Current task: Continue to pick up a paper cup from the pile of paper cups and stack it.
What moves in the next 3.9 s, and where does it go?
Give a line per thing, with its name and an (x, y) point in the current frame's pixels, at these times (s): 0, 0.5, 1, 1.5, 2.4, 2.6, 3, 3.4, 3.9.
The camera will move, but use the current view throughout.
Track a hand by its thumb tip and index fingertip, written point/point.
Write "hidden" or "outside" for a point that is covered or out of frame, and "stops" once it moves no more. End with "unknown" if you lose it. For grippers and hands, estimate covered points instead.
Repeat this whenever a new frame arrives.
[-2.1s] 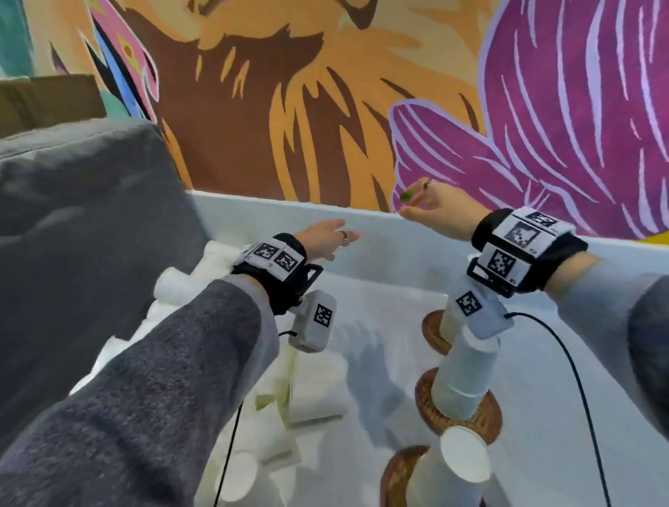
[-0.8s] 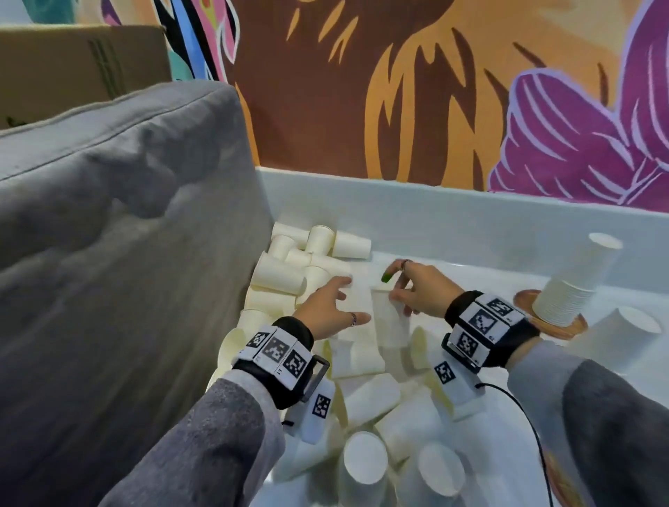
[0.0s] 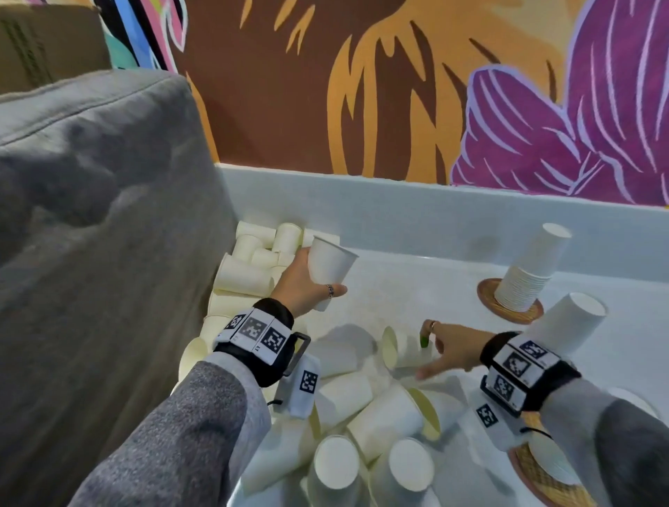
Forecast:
white paper cup stack: (327, 268) (341, 267) (319, 267) (326, 254) (265, 264) (270, 262) (298, 251) (298, 256) (307, 257)
white paper cup: (437, 411) (431, 382) (388, 274) (339, 236) hidden hidden hidden hidden hidden
white paper cup: (334, 355) (334, 355) (334, 355) (334, 355) (338, 333) (328, 247) (314, 226) hidden hidden
white paper cup: (403, 348) (364, 271) stops
left hand: (346, 286)/(320, 254) (357, 286)/(334, 256) (338, 288)/(310, 254) (337, 285)/(318, 242) (296, 291)/(263, 268) (299, 291)/(268, 267) (314, 283)/(294, 245) (316, 284)/(293, 252) (332, 287)/(306, 255)
right hand: (413, 377)/(423, 347) (434, 358)/(419, 344) (410, 260)/(404, 247) (358, 225)/(351, 215) (329, 317)/(317, 307) (345, 237)/(340, 222) (323, 239)/(326, 220) (371, 308)/(375, 298) (403, 361)/(392, 339)

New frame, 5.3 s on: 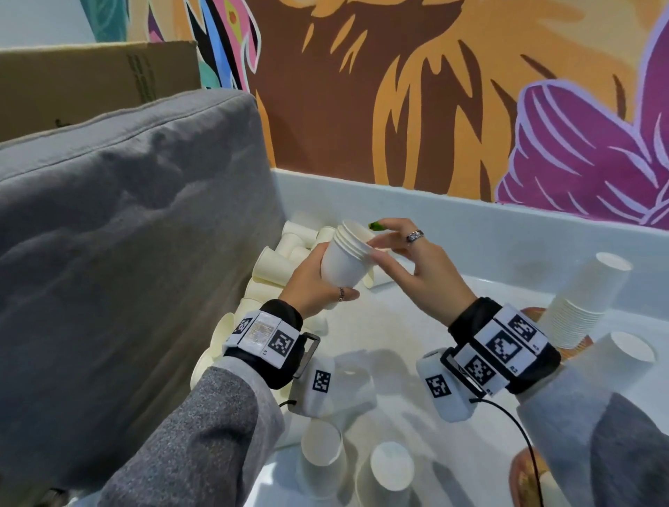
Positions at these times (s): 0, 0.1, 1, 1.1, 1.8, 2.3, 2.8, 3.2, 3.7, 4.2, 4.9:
white paper cup stack: (346, 257) (344, 253) (339, 244) (333, 239) (354, 229) (354, 222) (339, 222) (337, 224) (278, 235) (272, 254) (293, 236)
white paper cup: (386, 476) (386, 476) (401, 417) (411, 362) (397, 265) (405, 262) (424, 162) (342, 186) hidden hidden hidden
white paper cup: (323, 457) (323, 457) (323, 457) (323, 457) (323, 457) (323, 457) (323, 457) (323, 457) (323, 457) (327, 461) (369, 222)
left hand: (358, 291)/(343, 250) (356, 288)/(337, 249) (353, 278)/(332, 244) (350, 270)/(328, 238) (382, 261)/(383, 235) (380, 257)/(373, 224) (353, 257)/(339, 223) (354, 264)/(345, 222) (304, 269)/(280, 234) (294, 290)/(276, 253) (320, 280)/(316, 236)
right hand: (373, 251)/(372, 229) (383, 263)/(386, 243) (414, 416)/(384, 372) (426, 364)/(407, 322) (398, 267)/(407, 239) (391, 250)/(427, 198) (420, 166)/(462, 138) (357, 202)/(340, 179) (317, 342)/(319, 314) (329, 479)/(296, 424) (374, 237)/(402, 219)

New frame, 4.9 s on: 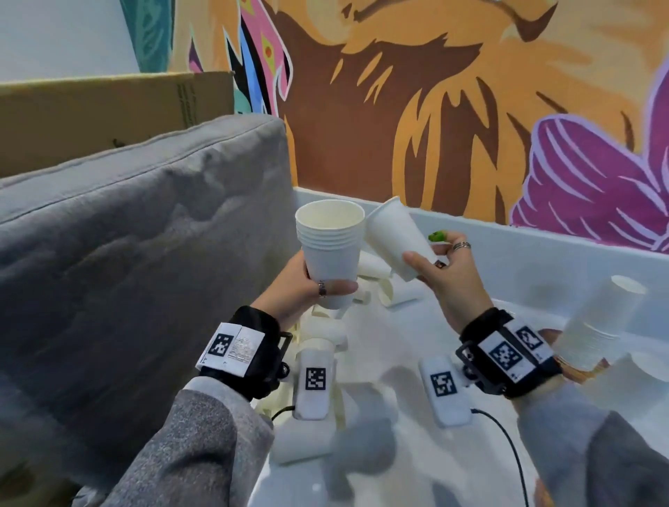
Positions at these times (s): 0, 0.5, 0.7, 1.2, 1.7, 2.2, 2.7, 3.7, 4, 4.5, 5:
white paper cup stack: (331, 249) (336, 239) (338, 248) (345, 257) (312, 281) (287, 279) (285, 282) (275, 288) (253, 286) (258, 280) (294, 271)
white paper cup: (398, 238) (385, 259) (425, 205) (374, 217) hidden hidden hidden hidden hidden hidden hidden
white paper cup: (368, 406) (368, 406) (368, 406) (368, 406) (368, 406) (354, 407) (376, 299) hidden hidden hidden hidden
white paper cup: (304, 439) (304, 439) (304, 439) (304, 439) (304, 439) (304, 439) (304, 439) (304, 439) (304, 439) (307, 402) (367, 269)
left hand: (357, 291)/(350, 250) (361, 283)/(360, 240) (355, 289)/(350, 246) (359, 292)/(344, 246) (334, 317)/(306, 280) (304, 314)/(286, 281) (299, 317)/(285, 282) (292, 325)/(274, 293) (272, 320)/(252, 286) (276, 314)/(257, 281) (306, 307)/(292, 273)
right hand: (405, 252)/(432, 236) (370, 282)/(394, 221) (405, 230)/(452, 198) (375, 228)/(381, 212) (387, 261)/(356, 259) (359, 432)/(343, 373) (362, 317)/(380, 271) (321, 268)/(311, 260) (292, 408)/(292, 369) (308, 422)/(297, 370) (351, 290)/(382, 239)

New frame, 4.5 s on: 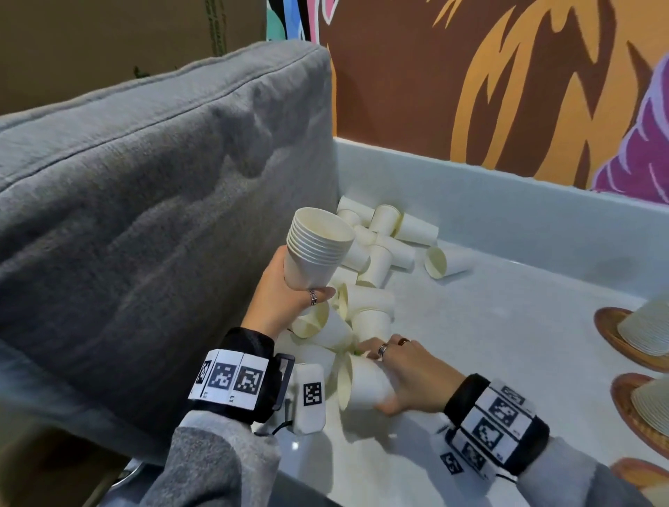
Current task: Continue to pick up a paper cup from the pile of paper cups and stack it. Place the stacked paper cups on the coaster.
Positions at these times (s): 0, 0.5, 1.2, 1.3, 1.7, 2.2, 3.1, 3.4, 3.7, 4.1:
white paper cup stack: (315, 251) (358, 241) (471, 263) (522, 263) outside outside outside outside outside hidden
white paper cup: (366, 384) (456, 244) (528, 220) (550, 223) hidden hidden hidden hidden hidden hidden
left hand: (335, 290)/(311, 251) (370, 283)/(351, 243) (479, 314)/(468, 248) (521, 315)/(506, 245) outside outside outside outside outside (572, 292)/(534, 237)
right hand: (369, 406)/(353, 348) (431, 268)/(481, 208) (502, 240)/(552, 200) (569, 238)/(563, 214) outside outside outside outside outside outside

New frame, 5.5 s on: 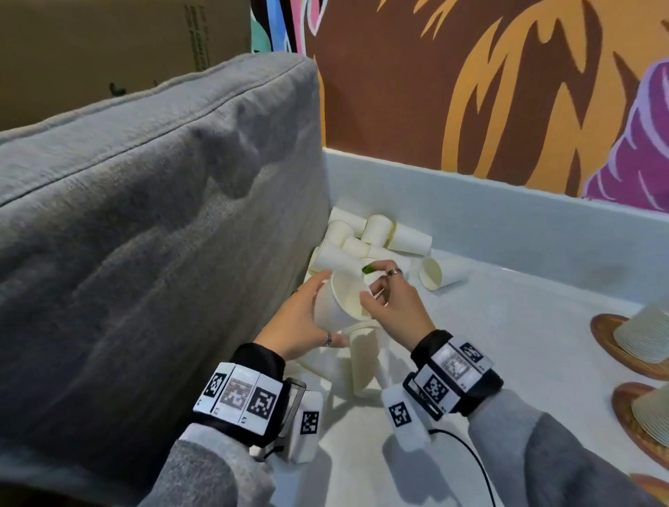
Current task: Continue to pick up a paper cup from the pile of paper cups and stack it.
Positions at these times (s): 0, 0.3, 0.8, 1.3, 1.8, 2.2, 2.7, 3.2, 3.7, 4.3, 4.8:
white paper cup stack: (341, 301) (329, 276) (315, 279) (316, 272) (278, 254) (277, 259) (291, 253) (319, 257) (274, 242) (269, 248) (345, 259)
white paper cup: (366, 359) (366, 359) (380, 359) (352, 225) hidden hidden hidden hidden hidden hidden hidden
white paper cup: (300, 378) (300, 378) (300, 378) (300, 378) (300, 378) (306, 384) (336, 331) (370, 191) hidden hidden hidden
white paper cup: (298, 437) (298, 437) (298, 437) (298, 437) (298, 437) (298, 437) (298, 437) (298, 437) (298, 437) (315, 367) (391, 279)
left hand: (351, 343)/(338, 274) (344, 309)/(325, 269) (338, 310)/(313, 270) (336, 301)/(317, 261) (306, 282)/(273, 241) (305, 288)/(272, 244) (321, 282)/(290, 245) (343, 289)/(318, 250) (309, 275)/(273, 232) (303, 278)/(268, 239) (380, 299)/(355, 248)
right hand: (361, 290)/(365, 269) (381, 280)/(379, 290) (374, 315)/(377, 309) (384, 221)/(398, 203) (312, 327)/(309, 309) (277, 363)/(271, 347) (342, 296)/(333, 286) (403, 180)/(410, 161) (314, 361)/(312, 344) (327, 383)/(313, 326) (377, 289)/(402, 260)

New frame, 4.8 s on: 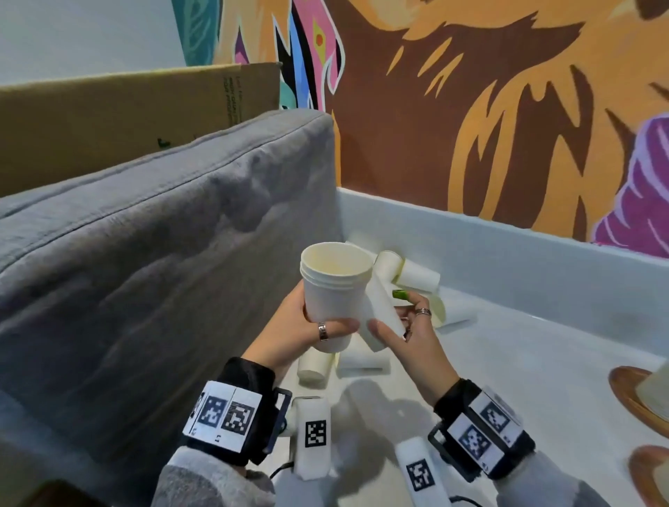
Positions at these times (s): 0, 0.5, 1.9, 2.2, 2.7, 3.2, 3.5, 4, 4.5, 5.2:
white paper cup stack: (334, 290) (351, 283) (320, 271) (316, 269) (338, 280) (352, 273) (347, 274) (352, 278) (353, 280) (332, 275)
white paper cup: (380, 312) (410, 288) hidden hidden hidden hidden hidden hidden hidden hidden
white paper cup: (363, 358) (363, 358) (363, 358) (352, 346) (392, 212) (360, 240) hidden hidden hidden hidden
white paper cup: (450, 310) (450, 310) (450, 310) (450, 310) (450, 310) (450, 310) (450, 310) (445, 313) (400, 227) (336, 252)
left hand: (358, 328)/(346, 280) (378, 324)/(361, 275) (345, 300)/(323, 268) (338, 296)/(316, 266) (350, 308)/(335, 277) (366, 303)/(355, 266) (364, 302)/(347, 269) (367, 307)/(352, 273) (362, 308)/(348, 275) (343, 305)/(328, 265)
right hand: (366, 321)/(392, 294) (391, 316)/(431, 257) (351, 358)/(351, 322) (356, 368)/(348, 323) (377, 241)/(424, 205) (376, 257)/(366, 236) (417, 278)/(421, 270) (436, 317)/(443, 304) (428, 216)/(406, 226) (344, 236)/(338, 231)

